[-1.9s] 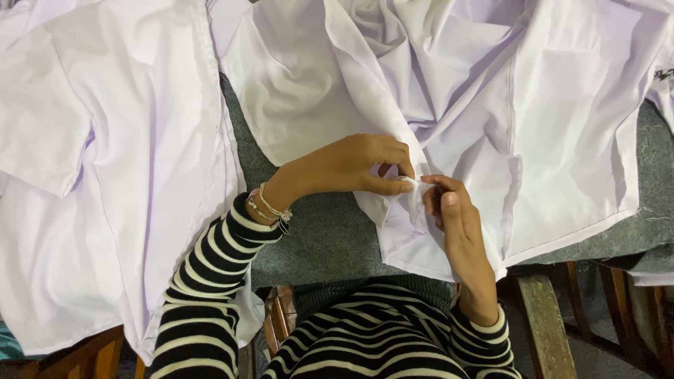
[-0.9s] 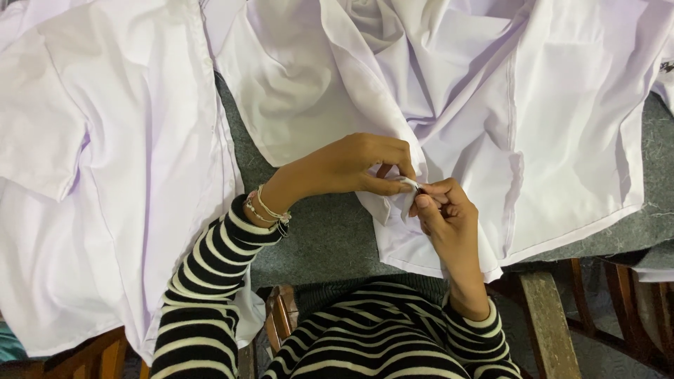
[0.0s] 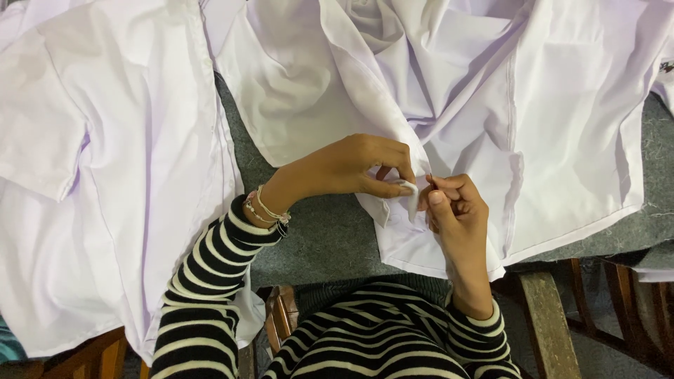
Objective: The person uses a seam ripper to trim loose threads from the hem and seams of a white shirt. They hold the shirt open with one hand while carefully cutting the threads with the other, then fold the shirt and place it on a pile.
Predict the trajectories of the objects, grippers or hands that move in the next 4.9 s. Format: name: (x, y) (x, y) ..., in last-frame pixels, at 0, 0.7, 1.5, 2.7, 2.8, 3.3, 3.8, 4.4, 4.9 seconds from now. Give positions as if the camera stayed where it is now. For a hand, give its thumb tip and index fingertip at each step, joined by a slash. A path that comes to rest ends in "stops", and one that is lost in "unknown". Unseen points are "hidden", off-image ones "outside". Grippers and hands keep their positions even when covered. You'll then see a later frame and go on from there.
white collared shirt: (453, 116) (459, 114) (478, 130) (448, 139) (447, 139) (439, 137) (442, 133) stops
black and pink thread snips: (434, 186) (448, 183) (447, 230) (361, 268) (364, 269) (332, 309) (344, 302) stops
left hand: (409, 197)/(404, 191) (395, 216)/(403, 215) (302, 234)/(325, 200) (300, 292)/(283, 251) (280, 290)/(254, 247) (266, 248)/(262, 211) (280, 237)/(271, 215) (260, 235)/(263, 225) (229, 279)/(216, 248)
right hand: (433, 189)/(431, 181) (416, 167)/(424, 171) (396, 222)/(403, 221) (328, 279)/(331, 276) (329, 280)/(333, 276) (327, 317)/(326, 309) (343, 314)/(352, 306) (343, 311)/(357, 302) (340, 310)/(359, 302)

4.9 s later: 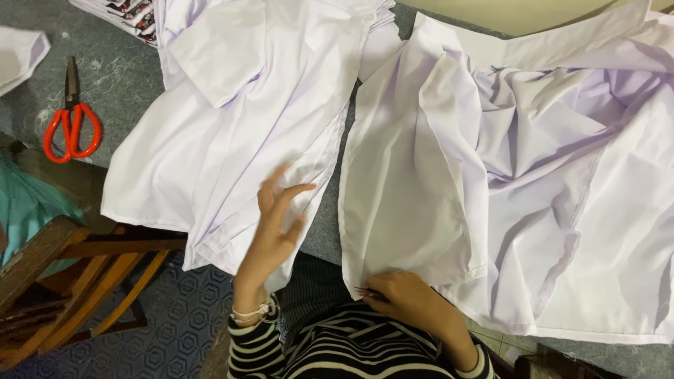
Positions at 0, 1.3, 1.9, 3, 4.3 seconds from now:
white collared shirt: (516, 184) (534, 185) (539, 187) (525, 189) (491, 200)
black and pink thread snips: (371, 294) (419, 347) (414, 241) (460, 236) (462, 243)
left hand: (299, 219)/(310, 186) (361, 148)/(355, 130) (395, 243)/(368, 204) (314, 183)/(300, 160) (339, 202)/(330, 158)
right hand: (361, 299)/(380, 301) (421, 373)/(415, 366) (384, 249)/(395, 232) (437, 230)/(441, 215) (432, 239)/(440, 228)

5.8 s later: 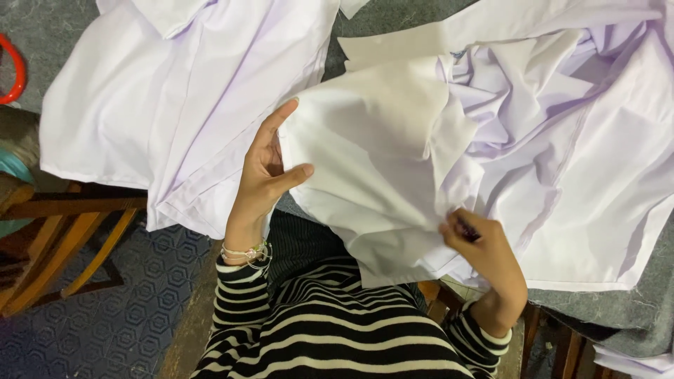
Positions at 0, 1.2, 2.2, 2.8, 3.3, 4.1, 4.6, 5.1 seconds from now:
white collared shirt: (484, 153) (517, 142) (508, 142) stops
black and pink thread snips: (467, 230) (427, 207) (396, 209) (385, 187) (378, 172) (379, 175) (389, 178) (446, 173)
left hand: (314, 170)/(290, 100) (365, 225)/(372, 166) (356, 194)/(353, 196) (342, 161)/(341, 164) (339, 150)/(336, 152) (343, 152)/(339, 156) (306, 152)/(304, 149) (224, 161)/(225, 167)
right hand: (439, 232)/(447, 229) (390, 192)/(395, 198) (365, 203)/(372, 198) (368, 190)/(369, 164) (349, 175)/(360, 156) (353, 167)/(358, 159) (366, 178)/(376, 161) (431, 169)/(440, 155)

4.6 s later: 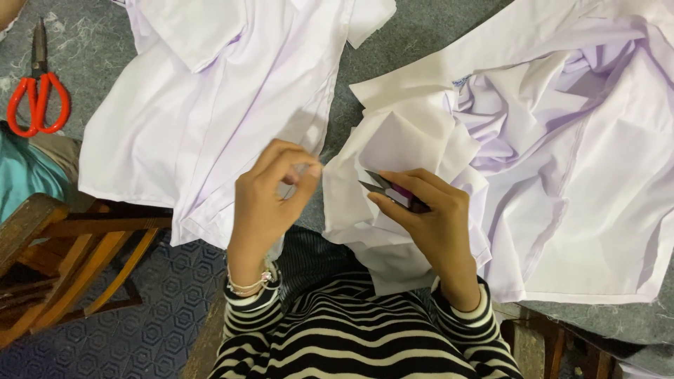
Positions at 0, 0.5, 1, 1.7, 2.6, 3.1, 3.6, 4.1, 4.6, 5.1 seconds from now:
white collared shirt: (505, 160) (505, 160) (511, 162) (516, 162) (531, 163) (540, 165) (549, 166) (545, 167) (537, 187) (530, 185)
black and pink thread snips: (394, 193) (448, 187) (456, 189) (452, 229) (425, 283) (462, 216) (502, 207) (505, 210) (528, 245) (620, 311)
left hand: (316, 169)/(315, 167) (242, 180)/(244, 185) (304, 158)/(335, 157) (317, 150)/(294, 98) (354, 177)/(333, 118) (391, 238)/(397, 186) (394, 262)/(404, 219) (367, 253)/(365, 240) (399, 266)/(415, 224) (502, 303)/(534, 263)
right hand: (372, 193)/(381, 177) (433, 184)/(442, 171) (438, 182)/(447, 158) (422, 223)/(441, 206) (410, 294)/(402, 283) (428, 209)/(446, 212) (464, 198)/(488, 207) (469, 198)/(488, 206) (530, 254)/(507, 245) (626, 322)/(630, 302)

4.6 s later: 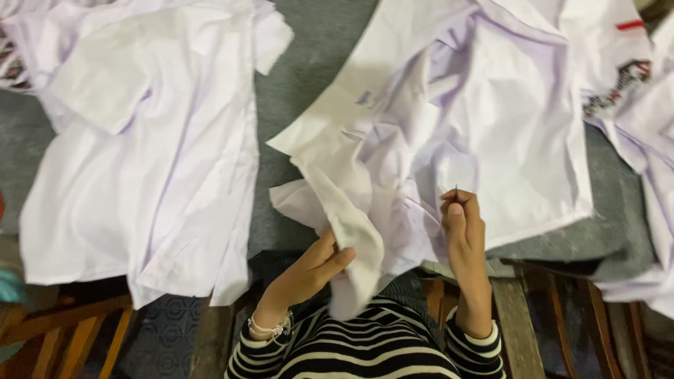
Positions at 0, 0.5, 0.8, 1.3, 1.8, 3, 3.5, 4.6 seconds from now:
white collared shirt: (437, 142) (448, 146) (443, 138) (430, 129) (434, 129) (421, 144) (416, 151) (358, 153)
black and pink thread snips: (456, 197) (564, 232) (589, 237) (585, 211) (581, 223) (548, 216) (558, 200) (547, 197)
left hand: (351, 253)/(356, 211) (464, 260)/(476, 213) (456, 217)/(465, 204) (444, 227)/(454, 216) (464, 228)/(447, 201) (362, 191)/(369, 209) (320, 157)/(290, 115) (190, 76)/(174, 99)
right hand: (458, 203)/(441, 203) (562, 237)/(562, 219) (573, 240)/(604, 228) (563, 197)/(561, 206) (539, 216)/(553, 218) (516, 219)/(519, 219) (551, 201)/(561, 182) (469, 225)/(503, 192)

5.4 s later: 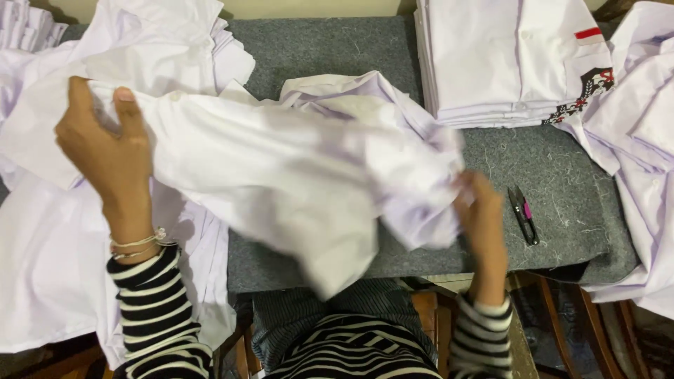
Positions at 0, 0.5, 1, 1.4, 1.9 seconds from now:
white collared shirt: (305, 168) (321, 111) (355, 121) (342, 122) (338, 153)
left hand: (123, 91)/(106, 119) (21, 44)/(29, 60) (222, 83)/(208, 86) (310, 184)/(304, 207) (234, 205)/(234, 192)
right hand: (455, 192)/(455, 185) (598, 42)/(593, 50) (564, 59)/(558, 61) (502, 172)/(537, 159) (453, 143)/(480, 112)

